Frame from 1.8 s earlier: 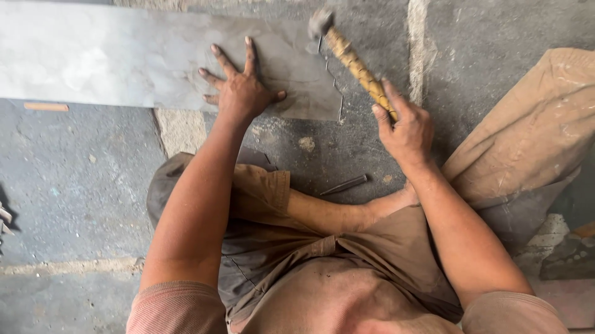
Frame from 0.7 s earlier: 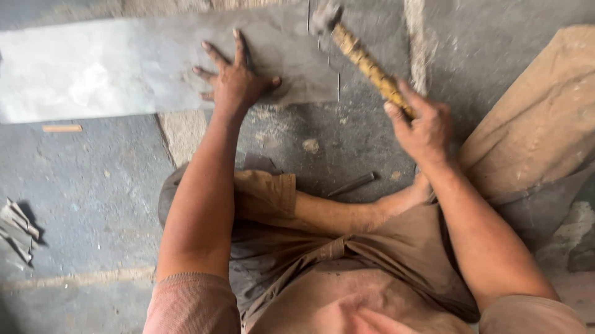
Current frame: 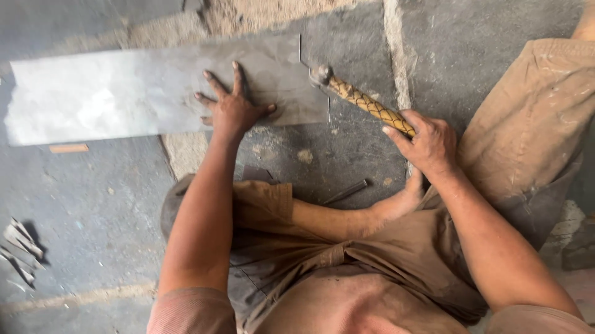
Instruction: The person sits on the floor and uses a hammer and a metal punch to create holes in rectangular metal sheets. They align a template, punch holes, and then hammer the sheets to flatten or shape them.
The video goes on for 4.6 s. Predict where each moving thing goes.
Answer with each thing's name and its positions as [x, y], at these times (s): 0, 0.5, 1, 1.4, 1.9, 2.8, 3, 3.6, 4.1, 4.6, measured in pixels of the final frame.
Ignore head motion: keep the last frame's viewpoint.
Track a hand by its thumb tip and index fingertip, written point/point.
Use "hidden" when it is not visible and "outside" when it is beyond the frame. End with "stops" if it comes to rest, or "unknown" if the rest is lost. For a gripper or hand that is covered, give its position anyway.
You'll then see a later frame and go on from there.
long grey metal sheet: [167, 91] [167, 91] [167, 91] [167, 91] [165, 90] [375, 58] [378, 54] [385, 49] [359, 47] [338, 48]
yellow-handled hammer: [374, 109] [390, 117] [391, 128] [391, 123] [416, 65] [477, 55] [467, 58] [460, 61] [322, 87] [288, 79]
left hand: [279, 108]/[234, 59] [278, 110]/[236, 63] [278, 110]/[236, 63] [279, 110]/[236, 63] [253, 90]/[185, 78] [305, 87]/[302, 81] [210, 108]/[192, 121] [252, 95]/[231, 105] [315, 128]/[298, 110] [318, 136]/[306, 113]
right hand: [385, 129]/[402, 119] [413, 131]/[431, 129] [412, 132]/[429, 131] [413, 132]/[429, 131] [420, 94]/[433, 93] [442, 102]/[451, 107] [433, 97]/[445, 100] [416, 104]/[419, 106] [329, 107]/[330, 75] [295, 93]/[290, 65]

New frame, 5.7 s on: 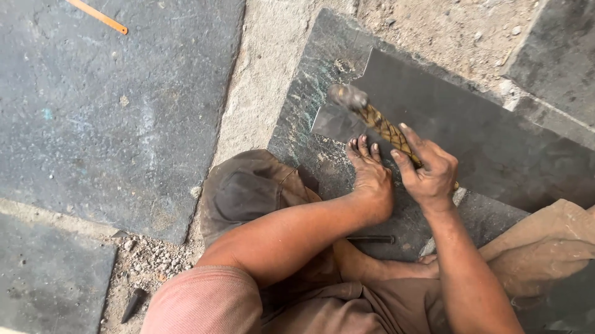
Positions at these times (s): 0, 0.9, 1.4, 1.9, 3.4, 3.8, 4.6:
long grey metal sheet: [474, 139] [474, 139] [474, 139] [474, 139] [479, 153] [488, 151] [470, 147]
yellow-handled hammer: [398, 140] [381, 150] [410, 124] [423, 102] [412, 261] [415, 269] [415, 269]
left hand: [378, 193]/[379, 157] [379, 198]/[375, 162] [375, 183]/[374, 149] [374, 177]/[372, 145] [372, 111]/[340, 101] [370, 113]/[345, 92] [300, 72]/[276, 74]
right hand: [393, 148]/[404, 122] [379, 160]/[383, 136] [401, 136]/[416, 118] [407, 110]/[429, 97] [400, 246]/[402, 238] [512, 180]/[543, 184] [456, 165]/[506, 165]

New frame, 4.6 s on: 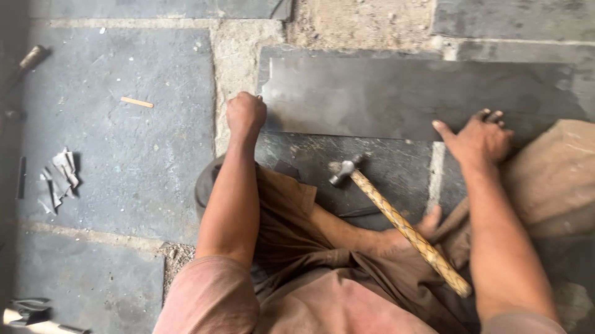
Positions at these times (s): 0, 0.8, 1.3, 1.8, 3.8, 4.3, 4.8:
long grey metal sheet: [418, 99] [384, 99] [354, 80] [361, 97] [377, 104] [359, 97] [288, 82]
left hand: [261, 94]/[248, 103] [256, 91]/[252, 112] [279, 83]/[270, 78] [289, 83]/[255, 48] [346, 125]/[325, 126] [349, 115]/[335, 110] [331, 108]/[314, 103]
right hand: [434, 124]/[490, 107] [421, 125]/[480, 103] [360, 126]/[400, 74] [337, 102]/[336, 76] unknown

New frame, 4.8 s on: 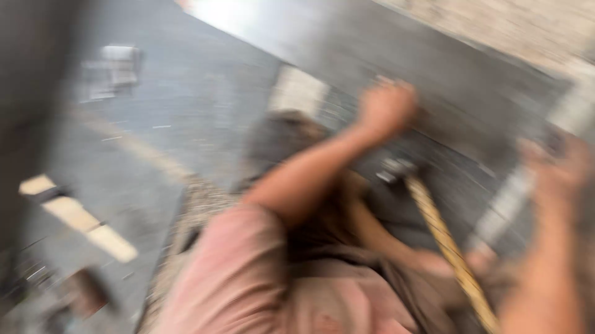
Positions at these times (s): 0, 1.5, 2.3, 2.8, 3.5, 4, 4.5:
long grey metal sheet: [381, 56] [332, 37] [332, 37] [312, 22] [311, 31] [311, 31] [318, 27]
yellow-handled hammer: [442, 237] [472, 301] [458, 287] [440, 307] stops
left hand: [416, 103]/[398, 90] [349, 143]/[349, 133] [428, 130]/[424, 122] [399, 96]/[403, 51] [420, 74]/[426, 49] [420, 77]/[423, 49] [431, 91]/[440, 73]

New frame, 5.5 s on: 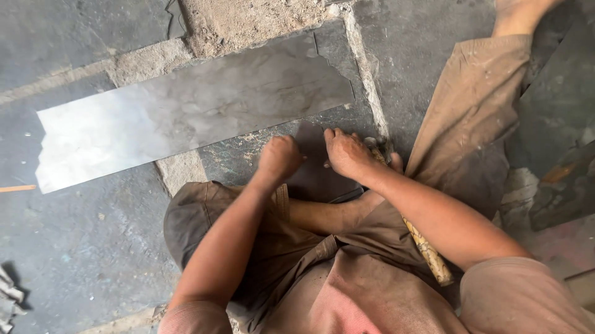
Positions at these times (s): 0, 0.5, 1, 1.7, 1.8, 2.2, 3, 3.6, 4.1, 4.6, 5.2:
brown perforated template: [318, 167] [317, 172] [330, 80] [307, 87] [305, 84] [300, 77] stops
metal punch: [346, 196] [346, 196] [346, 196] [301, 134] [279, 105] [260, 87] [271, 98] stops
left hand: [305, 157]/[286, 145] [299, 151]/[284, 142] [325, 130]/[319, 115] [296, 151]/[297, 140] [282, 124]/[280, 109] [271, 111]/[260, 83] [279, 129]/[267, 90] [277, 130]/[269, 93] [280, 130]/[270, 94] [280, 131]/[269, 94] [280, 132]/[266, 97]
right hand: [325, 159]/[331, 139] [320, 160]/[328, 138] [369, 137]/[381, 124] [345, 115]/[352, 94] [343, 113]/[349, 94] [345, 108]/[351, 96] [350, 106]/[350, 98] [355, 106]/[353, 102] [352, 108]/[354, 102] stops

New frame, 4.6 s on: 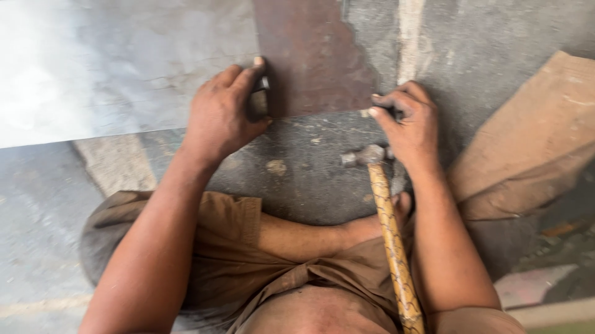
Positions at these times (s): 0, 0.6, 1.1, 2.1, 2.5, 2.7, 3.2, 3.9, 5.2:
left hand: [264, 123]/[255, 65] [263, 121]/[250, 65] [262, 120]/[252, 64] [263, 104]/[253, 57] [259, 98]/[247, 57] [261, 98]/[250, 61] [258, 97]/[247, 57] [263, 101]/[249, 56] [265, 103]/[254, 64]

